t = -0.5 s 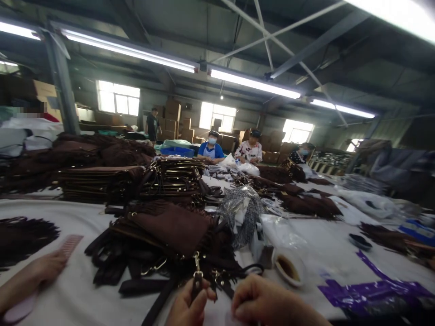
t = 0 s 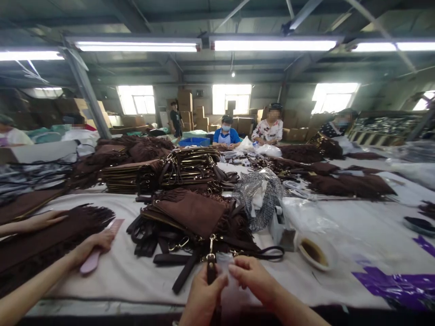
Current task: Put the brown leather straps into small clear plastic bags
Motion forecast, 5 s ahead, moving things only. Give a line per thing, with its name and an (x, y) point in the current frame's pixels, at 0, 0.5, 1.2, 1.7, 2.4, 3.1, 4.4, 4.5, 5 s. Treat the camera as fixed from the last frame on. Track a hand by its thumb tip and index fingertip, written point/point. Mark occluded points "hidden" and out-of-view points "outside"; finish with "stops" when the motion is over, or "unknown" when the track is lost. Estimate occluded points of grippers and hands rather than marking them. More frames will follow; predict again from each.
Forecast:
brown leather strap with gold clasp: (211, 274) (215, 281) (219, 268) (219, 270) (223, 286) (220, 284) (219, 284) (219, 283) (214, 279)
small clear plastic bag: (233, 288) (243, 307) (238, 316) (239, 316) (245, 312) (234, 306) (233, 302) (232, 303) (231, 290)
left hand: (227, 271)/(221, 271) (222, 271)/(224, 275) (221, 267)/(221, 270) (229, 275)/(228, 276) (236, 303)/(241, 306) (225, 313)/(236, 306) (227, 307)/(230, 311) (226, 308)/(232, 311) (224, 300)/(226, 306)
right hand: (228, 261)/(231, 273) (237, 290)/(242, 298) (236, 303)/(229, 293) (233, 299)/(229, 297) (238, 286)/(234, 269) (232, 287)/(229, 284) (234, 281)/(227, 280) (234, 286)/(226, 283) (234, 270)/(230, 271)

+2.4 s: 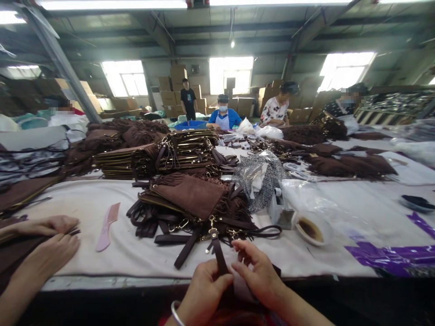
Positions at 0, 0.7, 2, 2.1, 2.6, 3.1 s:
brown leather strap with gold clasp: (221, 264) (218, 262) (217, 261) (216, 261) (212, 257) (203, 246)
small clear plastic bag: (241, 285) (231, 281) (230, 277) (230, 278) (229, 267) (235, 273)
left hand: (233, 278)/(238, 280) (223, 286)/(233, 281) (224, 281)/(227, 285) (224, 282)/(230, 284) (221, 275)/(223, 281) (217, 256)/(217, 257)
right hand: (235, 263)/(232, 248) (229, 264)/(227, 262) (232, 259)/(225, 258) (231, 263)/(224, 260) (232, 249)/(228, 250) (231, 262)/(239, 270)

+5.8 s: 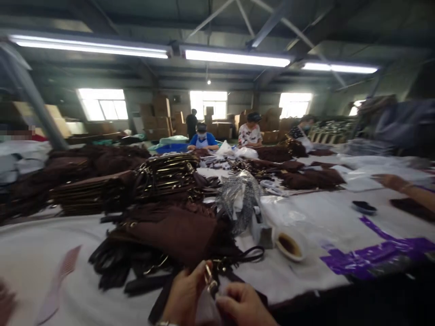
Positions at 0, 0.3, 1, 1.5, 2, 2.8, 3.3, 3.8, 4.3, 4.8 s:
brown leather strap with gold clasp: (215, 297) (216, 313) (207, 325) outside outside (200, 321) (201, 317) (203, 315) (201, 320) outside
small clear plastic bag: (209, 309) (213, 315) (204, 323) outside (203, 323) (200, 312) (200, 304) (197, 301) (197, 299) (196, 294)
brown fringed suede pouch: (175, 230) (173, 245) (146, 251) stops
left hand: (203, 261)/(202, 262) (205, 270)/(206, 272) (198, 307)/(203, 298) (180, 304)/(185, 308) (190, 296)/(192, 303) (189, 286)/(191, 297) (190, 275)/(191, 286) (201, 298)/(211, 305) (195, 267)/(204, 272) (199, 292)/(207, 287)
right hand: (213, 300)/(211, 315) (204, 281)/(202, 294) (196, 285)/(196, 295) (195, 298)/(195, 297) (196, 293)/(197, 288) (194, 273)/(195, 287) (196, 295)/(198, 306) (186, 263)/(189, 280) (201, 323)/outside (194, 284)/(196, 300)

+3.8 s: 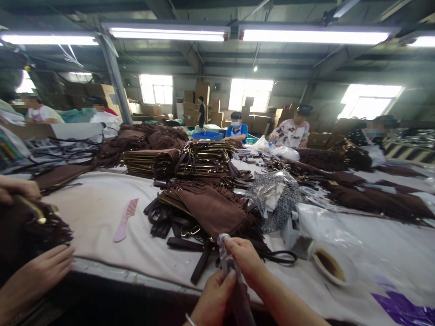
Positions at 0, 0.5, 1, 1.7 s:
brown leather strap with gold clasp: (235, 283) (234, 287) (235, 292) (223, 284)
left hand: (236, 270)/(242, 279) (232, 243)/(237, 250) (235, 264)/(239, 263) (231, 282)/(231, 296)
right hand: (225, 236)/(223, 251) (234, 289)/(236, 303) (230, 256)/(229, 269) (216, 251)/(221, 248)

